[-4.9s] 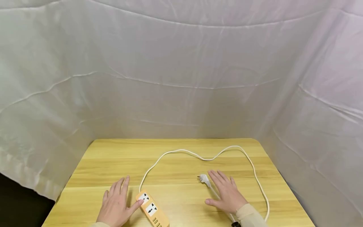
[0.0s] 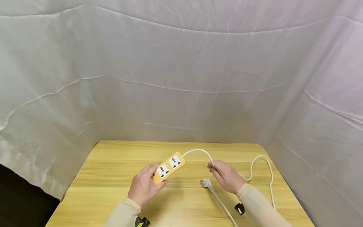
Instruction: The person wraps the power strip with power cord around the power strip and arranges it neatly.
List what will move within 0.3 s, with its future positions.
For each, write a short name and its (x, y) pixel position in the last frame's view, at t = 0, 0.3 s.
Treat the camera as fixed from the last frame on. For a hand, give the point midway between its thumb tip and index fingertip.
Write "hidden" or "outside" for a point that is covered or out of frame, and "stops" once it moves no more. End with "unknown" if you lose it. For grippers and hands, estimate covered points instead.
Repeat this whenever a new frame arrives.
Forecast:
right hand: (210, 169) (201, 174)

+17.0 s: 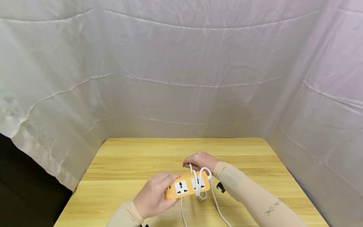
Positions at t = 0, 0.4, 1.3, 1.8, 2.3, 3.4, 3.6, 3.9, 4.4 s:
orange power strip with white cord: (187, 186) (190, 193) (187, 195) (185, 193) (180, 187) (175, 168) (174, 167) (175, 168) hidden
left hand: (181, 187) (183, 193) (180, 195) (178, 194) (173, 187) (169, 171) stops
right hand: (185, 166) (185, 170) (187, 166) (188, 166) (192, 164) (188, 172) (187, 173) (186, 178) unknown

